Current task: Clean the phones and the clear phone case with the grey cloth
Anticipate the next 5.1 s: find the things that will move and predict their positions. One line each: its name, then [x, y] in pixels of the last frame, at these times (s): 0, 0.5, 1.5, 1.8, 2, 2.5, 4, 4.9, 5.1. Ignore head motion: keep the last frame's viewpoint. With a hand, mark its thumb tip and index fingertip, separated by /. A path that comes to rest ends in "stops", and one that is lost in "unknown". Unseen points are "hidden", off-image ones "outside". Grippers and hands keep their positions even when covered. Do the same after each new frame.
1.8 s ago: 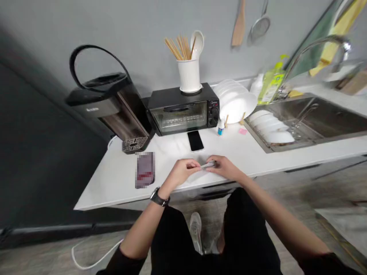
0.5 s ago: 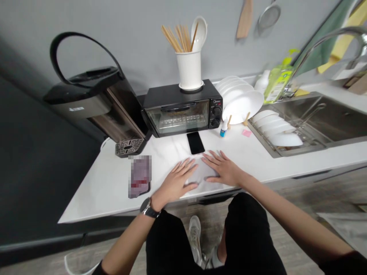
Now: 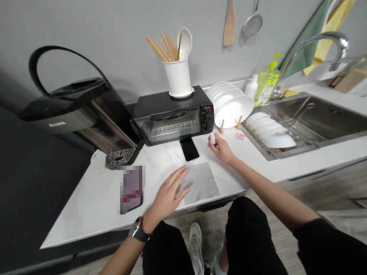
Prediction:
small white and blue spray bottle: [213, 140] [239, 165] [216, 180] [208, 180] [208, 181] [207, 177] [225, 133] stops
clear phone case: [189, 149] [189, 149] [189, 149] [189, 149] [189, 149] [189, 149] [185, 151] [193, 150] [197, 150]
left hand: [188, 189]/[187, 168] [173, 180]/[167, 196] [190, 188]/[187, 191] [191, 188]/[187, 189] [189, 186]/[186, 187] [186, 182]/[182, 184] [188, 159]/[183, 147] [193, 158]/[191, 141] [195, 158]/[193, 141]
right hand: [208, 145]/[207, 143] [226, 172]/[228, 171] [212, 170]/[205, 167] [203, 186]/[192, 174] [204, 185]/[194, 179] [205, 180]/[197, 176] [215, 157]/[213, 156] [195, 135]/[195, 146] [196, 133]/[197, 144]

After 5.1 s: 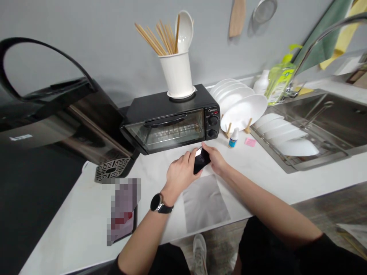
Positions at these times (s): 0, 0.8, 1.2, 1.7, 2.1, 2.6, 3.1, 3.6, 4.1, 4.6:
grey cleaning cloth: [205, 202] [205, 202] [205, 202] [205, 202] [205, 202] [208, 199] [213, 186] [208, 189] [187, 202] [198, 206]
black smartphone: [200, 160] [191, 153] [190, 155] [184, 154] [193, 158] [184, 164] stops
clear phone case: [201, 160] [194, 154] [193, 155] [206, 156] [201, 159] [174, 206] [191, 199] [191, 202] [198, 198] [197, 200]
left hand: [198, 169]/[195, 149] [197, 160]/[184, 142] [199, 162]/[186, 142] [187, 162]/[185, 143] [189, 161]/[190, 152] [179, 211]/[168, 188] [193, 209]/[179, 177] [196, 212]/[181, 176] [198, 213]/[182, 176] [199, 218]/[185, 177]
right hand: [199, 141]/[200, 153] [203, 139]/[199, 150] [205, 139]/[198, 149] [223, 133]/[210, 142] [214, 134]/[206, 145] [216, 188]/[216, 184] [210, 201]/[203, 189] [204, 213]/[194, 196] [194, 235]/[186, 204] [201, 239]/[192, 213]

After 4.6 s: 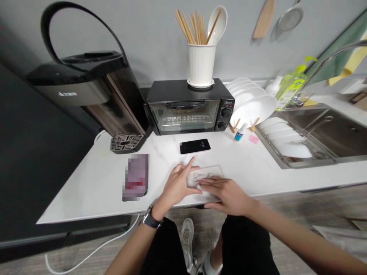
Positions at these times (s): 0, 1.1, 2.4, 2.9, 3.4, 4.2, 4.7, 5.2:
grey cleaning cloth: [202, 183] [200, 184] [202, 180] [200, 185] [214, 179] [194, 186] [219, 185] [197, 195]
clear phone case: [205, 175] [207, 178] [206, 176] [208, 179] [205, 181] [207, 181] stops
left hand: [202, 193]/[195, 156] [202, 195]/[198, 160] [203, 197]/[200, 160] [203, 198]/[201, 161] [203, 201]/[202, 163] [202, 199]/[202, 164] [202, 203]/[202, 165] [201, 198]/[203, 165]
right hand: [203, 206]/[196, 187] [201, 213]/[196, 187] [202, 207]/[201, 180] [203, 216]/[198, 188] [206, 202]/[204, 180] [201, 227]/[196, 188] [208, 208]/[201, 190] [206, 225]/[199, 188]

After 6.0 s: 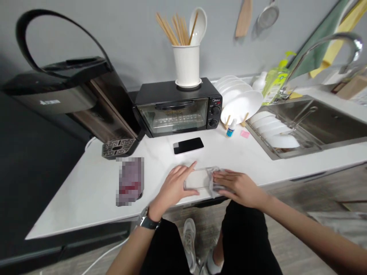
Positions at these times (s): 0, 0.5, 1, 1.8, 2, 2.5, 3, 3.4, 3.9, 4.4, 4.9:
grey cleaning cloth: [214, 181] [201, 175] [190, 183] [191, 183] [189, 182] [193, 183] [212, 178] [208, 179] [191, 180] [193, 184] [209, 178]
right hand: [212, 197]/[205, 182] [199, 201]/[197, 175] [197, 215]/[191, 185] [198, 212]/[191, 188] [198, 213]/[192, 181] [201, 216]/[193, 188] [205, 198]/[200, 178] [203, 201]/[199, 177] [195, 212]/[193, 179] [199, 210]/[191, 185] [207, 202]/[202, 178]

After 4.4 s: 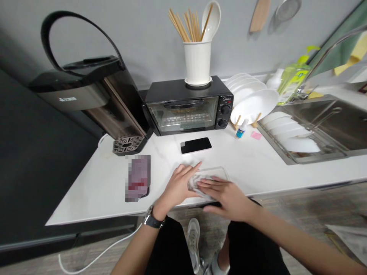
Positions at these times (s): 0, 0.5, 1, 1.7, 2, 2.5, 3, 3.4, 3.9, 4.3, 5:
grey cleaning cloth: [200, 185] [217, 180] [218, 183] [214, 179] [202, 178] [219, 181] [200, 178] [202, 174] [204, 173] [211, 171] [199, 171]
right hand: [205, 213]/[198, 186] [214, 205]/[209, 179] [214, 200]/[209, 178] [208, 201]/[203, 178] [208, 202]/[201, 181] [212, 202]/[205, 179] [208, 209]/[199, 185] [206, 207]/[195, 183] [212, 198]/[200, 181] [212, 199]/[202, 180] [205, 202]/[195, 181]

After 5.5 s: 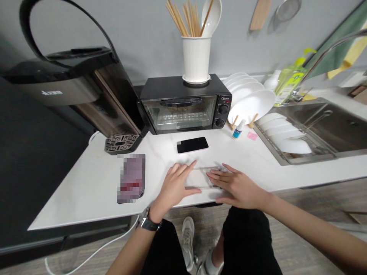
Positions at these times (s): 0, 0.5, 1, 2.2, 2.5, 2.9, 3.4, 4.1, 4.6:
grey cleaning cloth: [213, 176] [216, 182] [198, 172] [202, 171] [198, 173] [195, 170] [210, 171] [199, 168] [212, 179]
right hand: [211, 205]/[201, 181] [215, 210]/[204, 184] [204, 205]/[193, 183] [206, 197]/[196, 179] [201, 202]/[191, 182] [202, 201]/[191, 184] [208, 197]/[198, 177] [204, 198]/[194, 179] [206, 202]/[198, 179]

